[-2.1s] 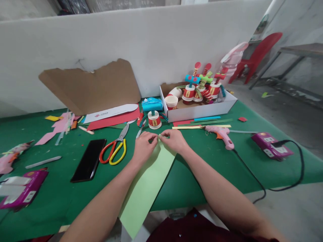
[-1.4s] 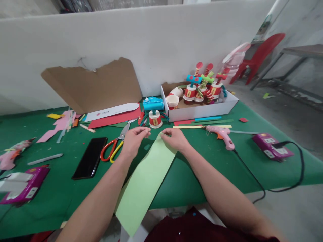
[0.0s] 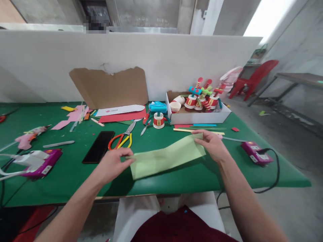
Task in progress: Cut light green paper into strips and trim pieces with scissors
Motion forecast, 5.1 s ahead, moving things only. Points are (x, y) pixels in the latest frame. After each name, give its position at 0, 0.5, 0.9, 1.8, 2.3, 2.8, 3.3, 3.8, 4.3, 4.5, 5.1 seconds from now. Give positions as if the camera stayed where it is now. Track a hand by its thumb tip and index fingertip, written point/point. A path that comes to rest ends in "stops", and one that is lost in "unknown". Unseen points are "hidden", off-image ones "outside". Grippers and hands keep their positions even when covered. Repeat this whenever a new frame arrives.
light green paper sheet: (168, 157) (164, 171) (177, 148) stops
red utility knife: (146, 118) (146, 118) (146, 118) (146, 118) (146, 118) (146, 118) (146, 118) (146, 118) (146, 118) (146, 118) (139, 114)
left hand: (134, 157)/(133, 159) (122, 192)/(131, 193) (127, 152)/(121, 137) (142, 180)/(143, 159) (143, 194)/(144, 169) (130, 154)/(133, 147) (138, 130)/(140, 134) (150, 143)/(154, 141) (140, 126)/(145, 124) (141, 117)/(142, 117) (137, 116)/(134, 113)
right hand: (194, 139)/(191, 133) (203, 177)/(197, 177) (193, 142)/(196, 129) (179, 178)/(179, 155) (176, 193)/(172, 168) (164, 177)/(161, 160) (152, 154)/(151, 144) (161, 147)/(164, 136) (160, 140)/(164, 129) (142, 145)/(147, 133) (146, 151)/(150, 138)

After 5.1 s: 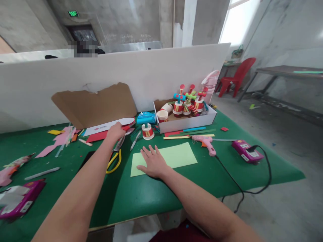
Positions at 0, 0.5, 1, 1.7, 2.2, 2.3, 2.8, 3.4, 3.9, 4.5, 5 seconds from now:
red utility knife: (126, 128) (106, 168) (111, 170) (111, 169) (113, 169) (113, 169) (111, 170) (111, 170) (113, 175) (115, 178) (116, 178)
left hand: (124, 130)/(122, 127) (100, 174)/(107, 164) (101, 178)/(113, 167) (94, 181)/(110, 166) (98, 179)/(113, 167) (98, 178)/(112, 167) (97, 179)/(111, 168) (98, 179)/(111, 169) (101, 180)/(115, 171) (101, 187)/(118, 174) (107, 183)/(119, 174)

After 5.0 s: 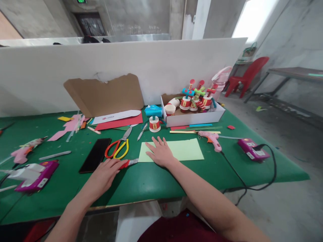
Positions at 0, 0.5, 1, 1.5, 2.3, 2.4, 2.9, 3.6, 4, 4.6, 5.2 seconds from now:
red utility knife: (125, 164) (125, 164) (125, 166) (129, 165) (130, 165) (130, 166) (134, 165) (138, 166) (137, 167) (137, 164) (138, 164)
left hand: (116, 169)/(127, 161) (117, 167)/(125, 160) (117, 170)/(126, 162) (121, 169)/(130, 161) (121, 170)/(129, 162) (122, 170)/(130, 162) (126, 170)/(133, 167) (131, 170)/(137, 166) (131, 170)/(137, 166) (131, 167)/(138, 163) (133, 165)/(139, 162)

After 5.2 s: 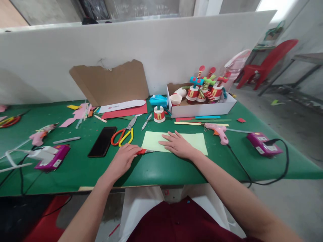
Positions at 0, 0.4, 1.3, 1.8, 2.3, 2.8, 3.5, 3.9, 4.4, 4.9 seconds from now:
light green paper sheet: (174, 143) (174, 143) (174, 143) (174, 143) (174, 143) (174, 143) (174, 143) (171, 145) (170, 148) (170, 148)
red utility knife: (142, 152) (145, 152) (147, 153) (149, 153) (151, 153) (154, 153) (159, 153) (156, 155) (153, 158) (156, 158)
left hand: (137, 153)/(143, 150) (139, 153)/(145, 151) (141, 155)/(148, 152) (142, 156)/(149, 153) (144, 156)/(151, 153) (147, 155)/(154, 153) (152, 155)/(158, 153) (149, 157)/(156, 155) (144, 162)/(152, 158) (146, 161)/(157, 156)
right hand: (165, 147)/(158, 142) (165, 147)/(159, 142) (165, 147)/(159, 142) (173, 146)/(166, 141) (173, 146)/(166, 141) (173, 146)/(166, 141) (173, 146)/(166, 141) (171, 148)/(164, 143) (176, 153)/(168, 148) (176, 153)/(168, 148)

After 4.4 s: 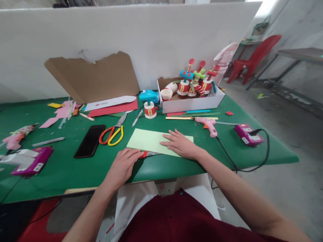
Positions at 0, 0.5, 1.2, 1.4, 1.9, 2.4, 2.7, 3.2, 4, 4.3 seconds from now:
red utility knife: (144, 155) (148, 154) (153, 155) (153, 156) (155, 156) (160, 156) (163, 156) (162, 158) (171, 158) (172, 159)
left hand: (134, 159)/(143, 155) (137, 157)/(148, 152) (141, 159)/(153, 154) (141, 161)/(153, 155) (144, 160)/(156, 154) (147, 161)/(160, 155) (149, 162)/(162, 155) (149, 163)/(162, 156) (158, 165)/(171, 157) (159, 165)/(172, 158)

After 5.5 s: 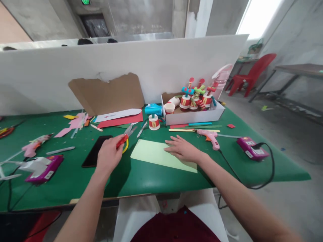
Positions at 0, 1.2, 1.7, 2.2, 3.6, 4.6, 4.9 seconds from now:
light green paper sheet: (164, 155) (162, 151) (164, 152) (145, 164) (162, 153) (161, 159) (158, 150)
light green paper strip: hidden hidden (162, 133) (177, 125) (197, 116) (192, 119) (187, 120)
red utility knife: (124, 139) (124, 129) stops
left hand: (123, 142)/(125, 135) (147, 145)/(146, 144) (151, 146)/(151, 138) (155, 126)/(154, 129) (142, 118)/(147, 127) (144, 146)/(144, 145) (143, 142)/(143, 142)
right hand: (170, 152)/(163, 149) (162, 154)/(159, 136) (172, 133)/(171, 135) (168, 157)/(161, 159) (161, 146)/(165, 150) (198, 111)/(195, 113) (195, 112)/(193, 109)

